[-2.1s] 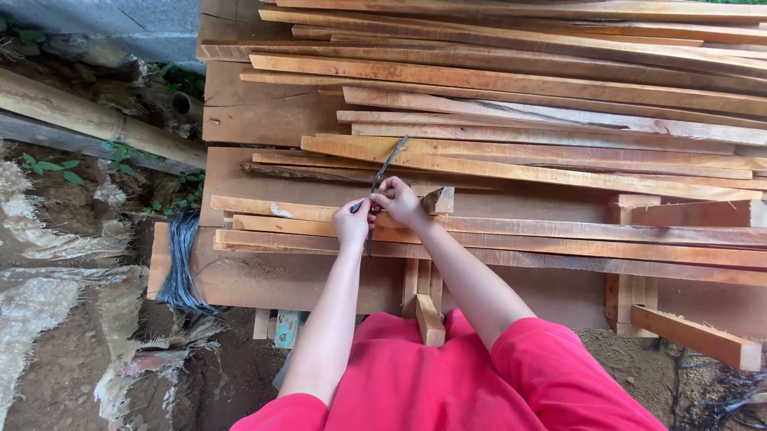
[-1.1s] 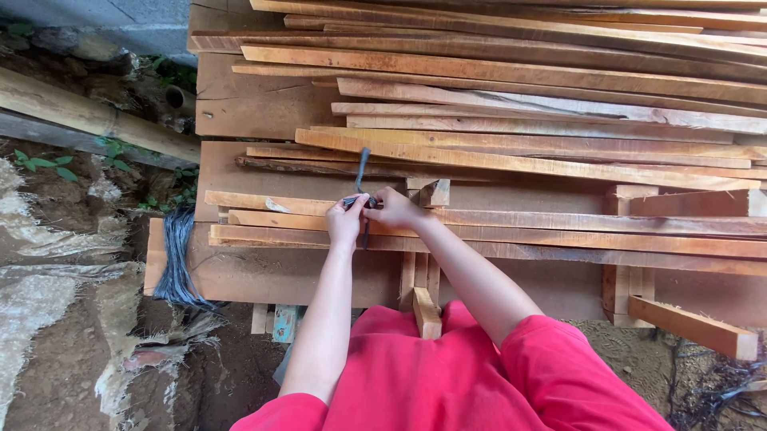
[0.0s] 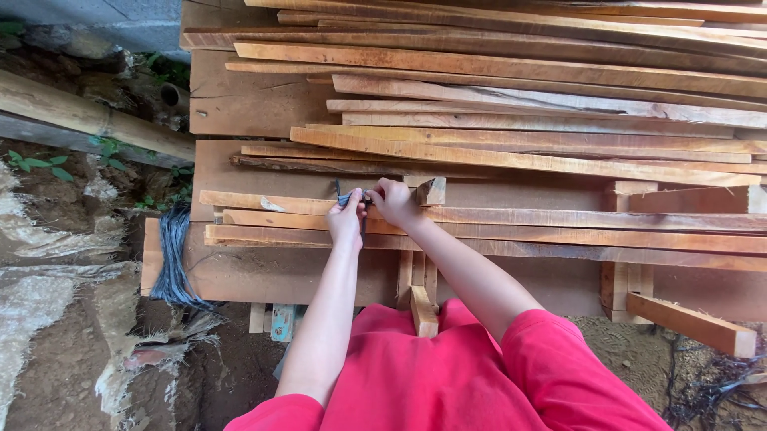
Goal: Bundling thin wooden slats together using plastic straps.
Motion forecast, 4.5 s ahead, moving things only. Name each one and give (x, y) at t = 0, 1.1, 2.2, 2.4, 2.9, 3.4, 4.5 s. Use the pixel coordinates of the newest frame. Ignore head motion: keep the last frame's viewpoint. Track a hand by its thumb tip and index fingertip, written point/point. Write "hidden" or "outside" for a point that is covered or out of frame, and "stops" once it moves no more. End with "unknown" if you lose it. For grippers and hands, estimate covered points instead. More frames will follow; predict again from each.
dark plastic strap: (361, 200) (366, 205) (369, 203) (367, 202) (362, 192) (356, 180) (366, 219)
left hand: (358, 191)/(357, 193) (360, 173)/(362, 174) (355, 167)/(358, 169) (358, 164)/(358, 168) (365, 201)/(360, 200) (369, 197)/(363, 200) (382, 242)/(368, 200)
right hand: (370, 193)/(374, 195) (387, 202)/(391, 212) (374, 226)/(382, 229) (375, 227)/(383, 231) (360, 191)/(368, 193) (358, 181)/(357, 189) (417, 247)/(410, 207)

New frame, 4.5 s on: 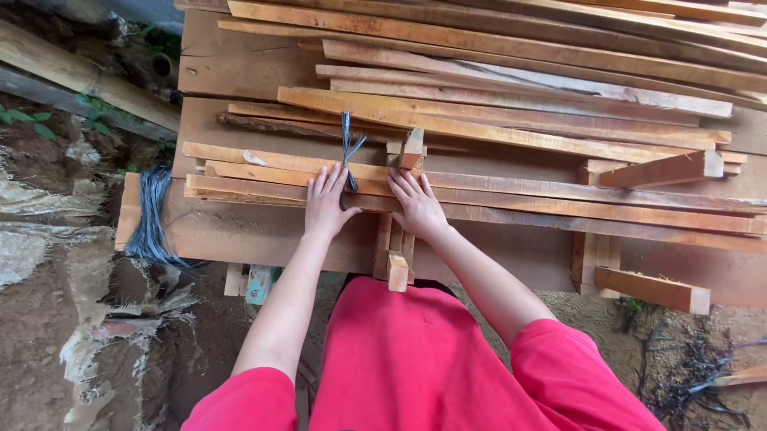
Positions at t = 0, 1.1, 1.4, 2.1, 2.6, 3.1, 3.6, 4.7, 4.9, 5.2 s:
dark plastic strap: hidden hidden hidden (226, 212) (332, 214) (513, 203) (521, 183) stops
bundle of thin wooden slats: (473, 200) (461, 208) (461, 208) (461, 208) (461, 208) (461, 208) (453, 195) (458, 197) (458, 198) (456, 203)
left hand: (360, 213)/(347, 170) (262, 232)/(257, 223) (205, 256)/(199, 249) (217, 246)/(216, 245) (265, 209)/(267, 205) (458, 197)/(455, 182) (466, 227)/(485, 168) (467, 231)/(472, 178) stops
right hand: (393, 219)/(388, 177) (287, 225)/(290, 203) (217, 252)/(224, 241) (217, 206)/(217, 210) (303, 181)/(307, 193) (510, 204)/(507, 203) (523, 189)/(524, 180) stops

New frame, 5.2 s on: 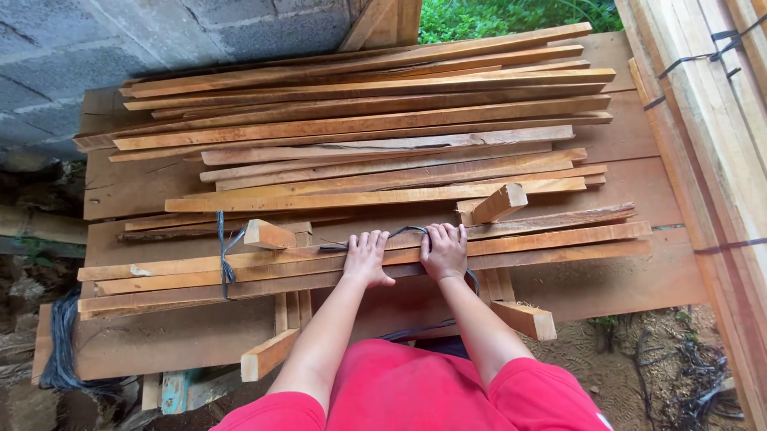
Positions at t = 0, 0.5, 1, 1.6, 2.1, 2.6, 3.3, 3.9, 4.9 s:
dark plastic strap: (423, 231) (419, 231) (404, 252) (403, 275) (418, 292) (408, 227) (415, 211) (417, 263) (425, 240)
left hand: (392, 286)/(385, 234) (396, 286)/(388, 231) (400, 230)/(410, 230) (408, 284)/(409, 297) (390, 224)/(384, 223) (412, 239)/(401, 240) (417, 217)/(407, 216) (408, 217)/(406, 222) (410, 217)/(417, 229)
right hand: (426, 236)/(426, 228) (422, 234)/(425, 229) (408, 264)/(404, 264) (410, 271)/(404, 271) (421, 283)/(416, 279) (416, 280)/(415, 283) (419, 281)/(420, 290) (422, 277)/(416, 287) (429, 208)/(431, 225)

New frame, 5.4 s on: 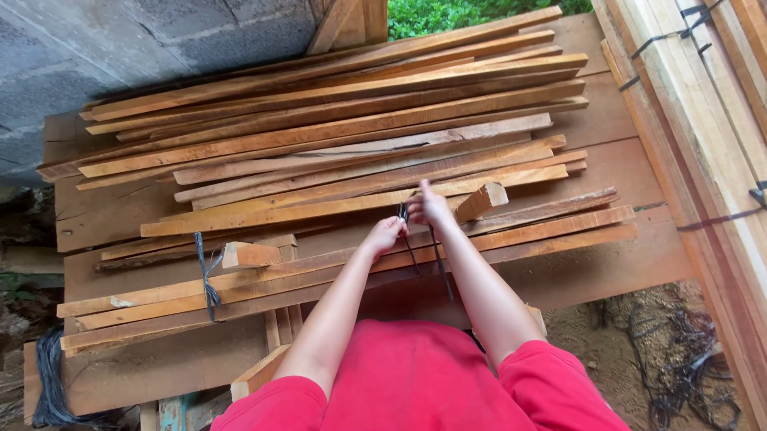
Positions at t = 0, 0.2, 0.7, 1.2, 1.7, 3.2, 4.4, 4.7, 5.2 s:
dark plastic strap: (409, 227) (418, 216) (401, 207) (400, 215) (409, 212) (406, 228) (406, 208) (404, 215) (403, 220)
left hand: (402, 221)/(407, 232) (401, 216)/(407, 227) (397, 213)/(404, 224) (396, 204)/(400, 212) (407, 219)/(411, 226) (406, 239)/(407, 235) (415, 215)/(412, 217) (401, 201)/(403, 225) (409, 220)/(408, 226)
right hand: (425, 178)/(408, 200) (441, 208)/(421, 212) (404, 233)/(406, 229) (409, 237)/(409, 236) (409, 233)/(410, 229) (412, 240)/(407, 232) (412, 225)/(410, 231) (410, 220)/(410, 230) (418, 214)/(409, 221)

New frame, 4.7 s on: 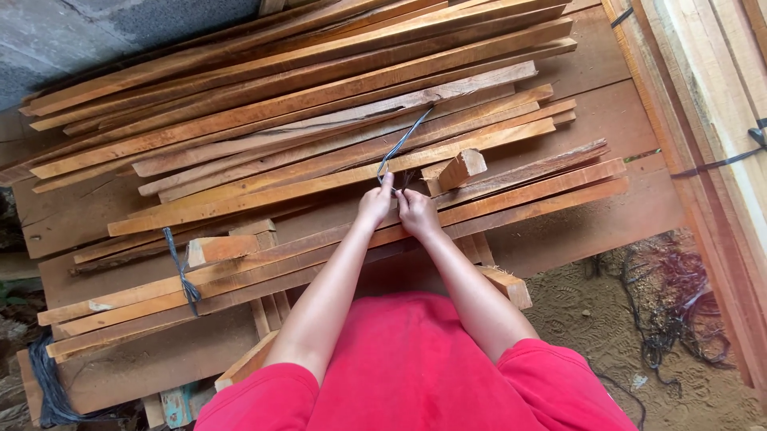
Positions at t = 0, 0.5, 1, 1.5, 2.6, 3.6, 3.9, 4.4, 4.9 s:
left hand: (389, 174)/(394, 199) (400, 193)/(400, 200) (397, 196)/(395, 195) (398, 192)/(398, 190) (398, 189)/(396, 190) (402, 192)/(400, 202) (398, 188)/(405, 199) (406, 202)/(408, 203) (401, 184)/(409, 191)
right hand: (400, 194)/(401, 205) (408, 187)/(400, 196) (401, 202)/(396, 199) (402, 200)/(396, 189) (407, 202)/(408, 181) (405, 221)/(404, 226) (405, 219)/(405, 225) (412, 193)/(406, 208) (411, 218)/(408, 220)

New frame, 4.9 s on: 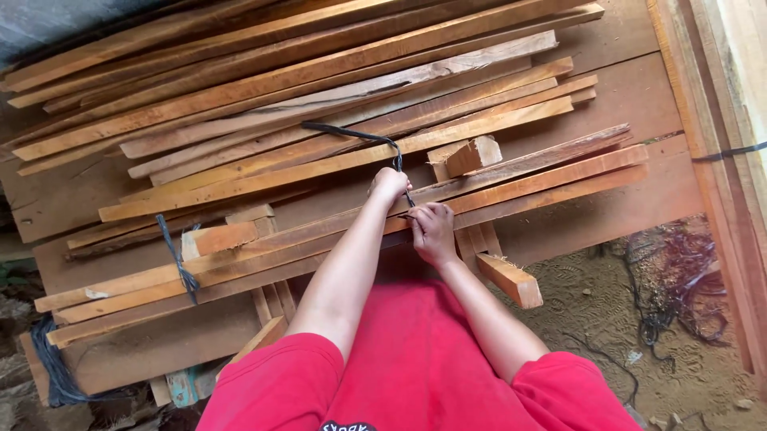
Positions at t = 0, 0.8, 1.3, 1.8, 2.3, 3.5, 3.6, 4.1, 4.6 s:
left hand: (401, 178)/(409, 186) (407, 177)/(408, 182) (400, 176)/(404, 180) (396, 172)/(404, 178) (391, 172)/(399, 177) (393, 167)/(404, 175) (394, 166)/(405, 175) (392, 169)/(397, 173) (401, 189)/(414, 170)
right hand: (410, 218)/(407, 219) (411, 191)/(407, 205) (408, 225)/(403, 228) (403, 224)/(403, 225) (404, 221)/(401, 223) (408, 217)/(416, 224) (410, 216)/(416, 224) (416, 173)/(411, 188) (405, 188)/(404, 197)

